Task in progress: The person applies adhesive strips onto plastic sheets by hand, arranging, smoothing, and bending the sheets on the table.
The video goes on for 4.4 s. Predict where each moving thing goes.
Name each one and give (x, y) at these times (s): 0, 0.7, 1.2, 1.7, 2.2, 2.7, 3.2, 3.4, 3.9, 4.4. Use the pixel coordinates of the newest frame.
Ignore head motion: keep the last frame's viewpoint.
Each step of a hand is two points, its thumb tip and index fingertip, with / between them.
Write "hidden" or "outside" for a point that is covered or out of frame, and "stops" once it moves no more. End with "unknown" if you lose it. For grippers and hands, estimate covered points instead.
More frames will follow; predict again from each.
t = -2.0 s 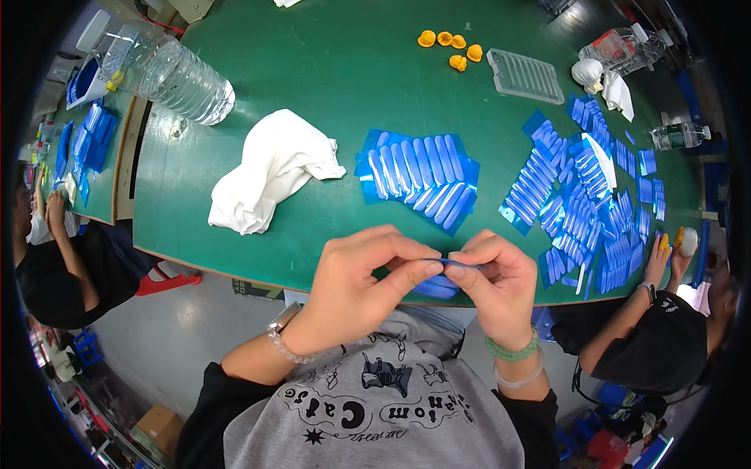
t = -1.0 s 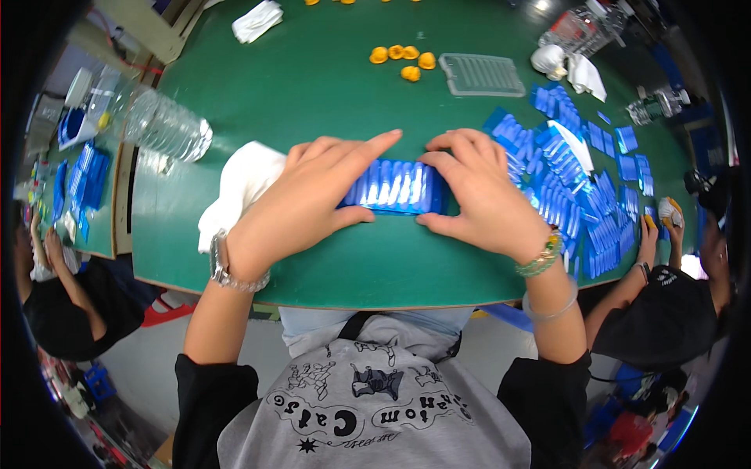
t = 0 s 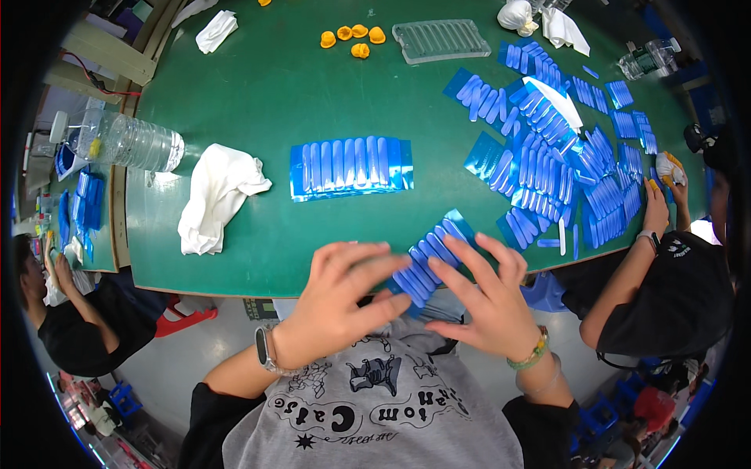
blue plastic sheet with strips: (429, 260) (399, 251) (407, 210) (423, 202) (407, 208) (339, 243) (339, 163) (348, 169) stops
blue plastic sheet with strips: (495, 164) (495, 164) (495, 164) (495, 164) (495, 164) (495, 164) (493, 163) (485, 177) (465, 211) (444, 230)
left hand: (385, 301)/(401, 295) (387, 242)/(360, 168) (406, 221)/(359, 139) (413, 224)/(371, 150) (400, 229)/(358, 161) (309, 220)/(262, 164) (319, 195)/(302, 145) (356, 211)/(341, 132) (389, 249)/(402, 185) (406, 322)/(427, 294)
right hand: (435, 324)/(443, 257) (402, 239)/(405, 230) (416, 215)/(427, 217) (428, 212)/(433, 208) (415, 228)/(416, 215) (389, 265)/(384, 223) (476, 192)/(482, 162) (427, 216)/(437, 150) (439, 275)/(440, 233) (454, 295)/(468, 264)

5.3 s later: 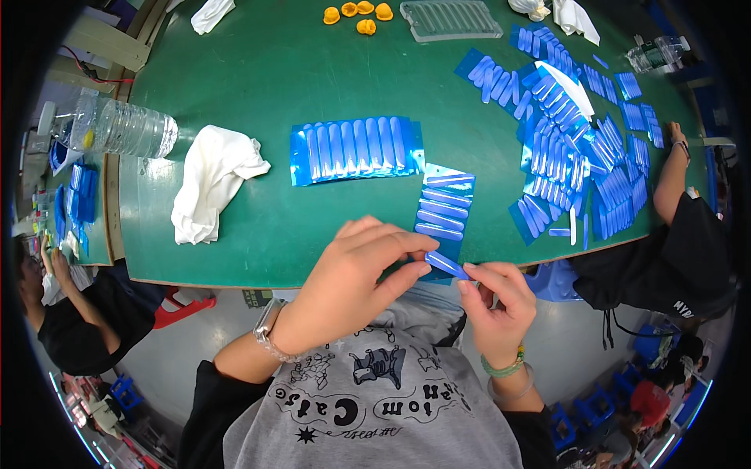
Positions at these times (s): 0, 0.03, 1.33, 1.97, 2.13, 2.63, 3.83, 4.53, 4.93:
blue plastic sheet with strips: (444, 217) (444, 217) (444, 217) (444, 217) (444, 217) (444, 217) (430, 260) (429, 279) (427, 279)
blue adhesive strip: (446, 265) (447, 265) (469, 222) (503, 206) (492, 214) (494, 219) (475, 240) (460, 252) (460, 250)
blue adhesive strip: hidden hidden (431, 252) (412, 270) (395, 255) (357, 234) (356, 228) stops
blue adhesive strip: hidden hidden hidden (478, 245) (470, 241) (473, 255) (447, 282) (430, 303) (427, 302)
blue adhesive strip: (449, 179) (449, 179) (449, 179) (449, 179) (449, 179) (449, 179) (429, 213) (430, 228) (428, 231)
left hand: (420, 276)/(430, 242) (422, 277)/(431, 244) (404, 258)/(397, 234) (387, 263)/(382, 221) (370, 264)/(362, 226) (345, 235)/(341, 215) (395, 320)/(412, 306) (415, 317)/(396, 262) (414, 310)/(394, 260)
right hand: (460, 285)/(468, 265) (461, 284)/(468, 264) (479, 257)/(488, 211) (504, 251)/(534, 204) (496, 262)/(521, 213) (494, 262)/(521, 217) (468, 294)/(501, 243) (451, 307)/(484, 251) (449, 305)/(483, 250)

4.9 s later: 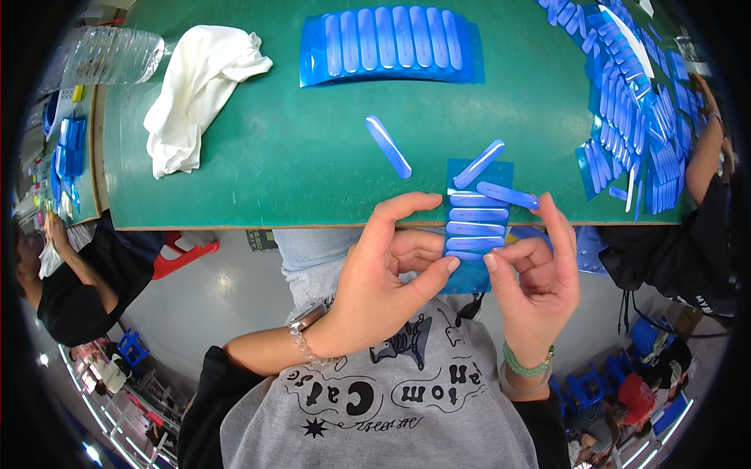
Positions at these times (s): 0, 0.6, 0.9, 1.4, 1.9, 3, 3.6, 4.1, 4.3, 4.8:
blue adhesive strip: (508, 195) (553, 213) (516, 192) (505, 184) (510, 188) (499, 179) (497, 182) (499, 189) (495, 192) (486, 208)
blue adhesive strip: (468, 256) (480, 259) (473, 260) (475, 258) (475, 264) (470, 262) (465, 262) (471, 266) (466, 267) (458, 278)
blue adhesive strip: (480, 163) (474, 165) (474, 165) (472, 162) (475, 162) (474, 146) stops
left hand: (451, 265)/(430, 196) (453, 269)/(422, 191) (449, 267)/(416, 189) (459, 271)/(423, 179) (461, 277)/(436, 189) (450, 265)/(422, 184) (437, 254)/(432, 223) (436, 246)/(428, 226) stops
right hand: (491, 262)/(540, 198) (522, 272)/(581, 228) (502, 266)/(550, 202) (500, 259)/(544, 191) (515, 254)/(547, 191) (490, 252)/(532, 184) (491, 251)/(537, 186) (507, 250)/(539, 188) (502, 250)/(534, 190) (505, 263)/(531, 200)

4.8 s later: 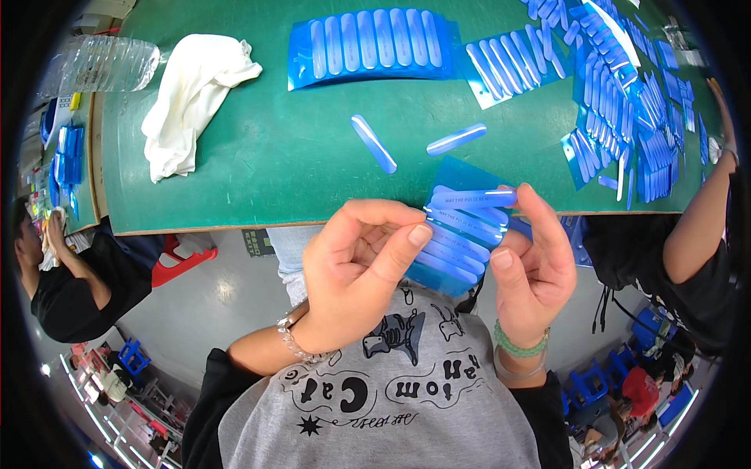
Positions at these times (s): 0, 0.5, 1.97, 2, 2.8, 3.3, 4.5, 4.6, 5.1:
blue plastic sheet with strips: (461, 229) (458, 239) (457, 234) (458, 232) (452, 227) (441, 224) (449, 233) (448, 229) (440, 225)
blue adhesive strip: (474, 199) (471, 208) (471, 198) (471, 196) (466, 190) (459, 190) (460, 200) (459, 200) (480, 160)
blue adhesive strip: (448, 269) (445, 274) (445, 275) (445, 273) (443, 267) (432, 265) (442, 271) (443, 267) hidden
left hand: (421, 238)/(411, 218) (422, 241)/(418, 220) (423, 251)/(425, 224) (423, 251)/(424, 222) (417, 252)/(406, 230) (409, 242)/(378, 220) (414, 251)/(400, 230) (418, 254)/(402, 232) (434, 248)/(373, 169)
right hand: (495, 253)/(518, 190) (487, 265)/(518, 194) (482, 267)/(524, 184) (482, 265)/(524, 183) (477, 256)/(520, 175) (457, 264)/(507, 183) (472, 269)/(522, 175) (473, 263)/(522, 173) (461, 249)/(529, 169)

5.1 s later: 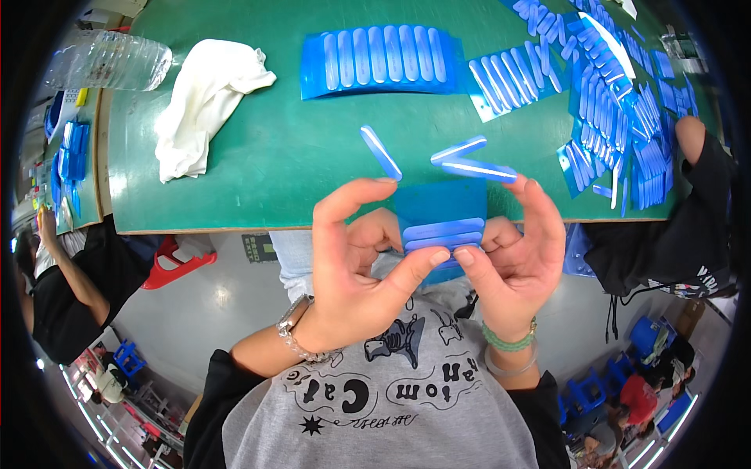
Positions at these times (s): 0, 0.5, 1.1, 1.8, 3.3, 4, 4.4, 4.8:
blue plastic sheet with strips: (442, 231) (446, 215) (473, 184) (481, 184) (442, 181) (339, 199) (281, 146) (372, 144)
blue adhesive strip: (480, 170) (487, 133) (472, 175) (479, 176) (436, 175) (335, 180) (260, 94) (346, 87)
blue adhesive strip: (380, 152) (380, 152) (380, 152) (380, 152) (380, 152) (380, 152) (424, 213) (425, 193)
blue adhesive strip: hidden hidden hidden hidden hidden hidden (288, 168) (378, 160)
left hand: (436, 254)/(380, 177) (447, 236)/(382, 137) (469, 206)/(399, 96) (468, 196)/(417, 112) (443, 189)/(382, 99) (337, 230)/(257, 143) (283, 190)/(255, 117) (362, 228)/(351, 119)
right hand: (461, 254)/(526, 179) (468, 224)/(558, 133) (517, 174)/(562, 130) (513, 182)/(567, 141) (469, 179)/(510, 92) (367, 209)/(365, 122) (440, 241)/(434, 208) (453, 205)/(445, 161)

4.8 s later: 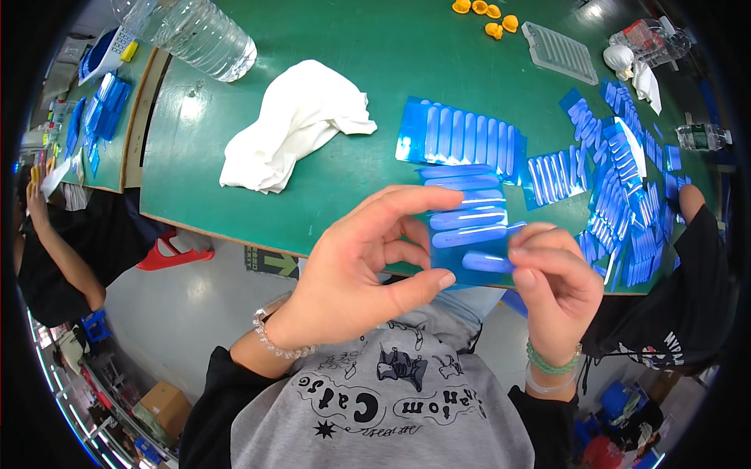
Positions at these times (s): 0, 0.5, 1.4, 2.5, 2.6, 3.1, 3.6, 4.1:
blue plastic sheet with strips: (467, 223) (484, 229) (467, 219) (422, 209) (420, 213) (433, 205) (465, 216) (501, 231)
blue adhesive strip: (458, 171) (475, 179) (461, 168) hidden hidden hidden hidden hidden
blue adhesive strip: (488, 263) (480, 261) (475, 237) (422, 237) (423, 224) (435, 217) (469, 227) (506, 243)
blue adhesive strip: (469, 236) (487, 243) (469, 224) (419, 224) hidden hidden hidden hidden
blue adhesive strip: (516, 227) (516, 227) (516, 227) (516, 227) (508, 230) (507, 230) (539, 275) (504, 259)
left hand: (443, 283)/(457, 199) (457, 292)/(469, 204) (445, 252)/(452, 192) (407, 255)/(380, 201) (412, 260)/(405, 210) (425, 251)/(423, 200) (448, 262)/(457, 206) (483, 289)/(495, 221)
right hand: (506, 275)/(514, 247) (504, 267)/(542, 190) (579, 231)/(624, 183) (499, 241)/(539, 218) (491, 241)/(525, 222) (495, 239)/(527, 231) (536, 271)/(573, 210) (520, 255)/(556, 189)

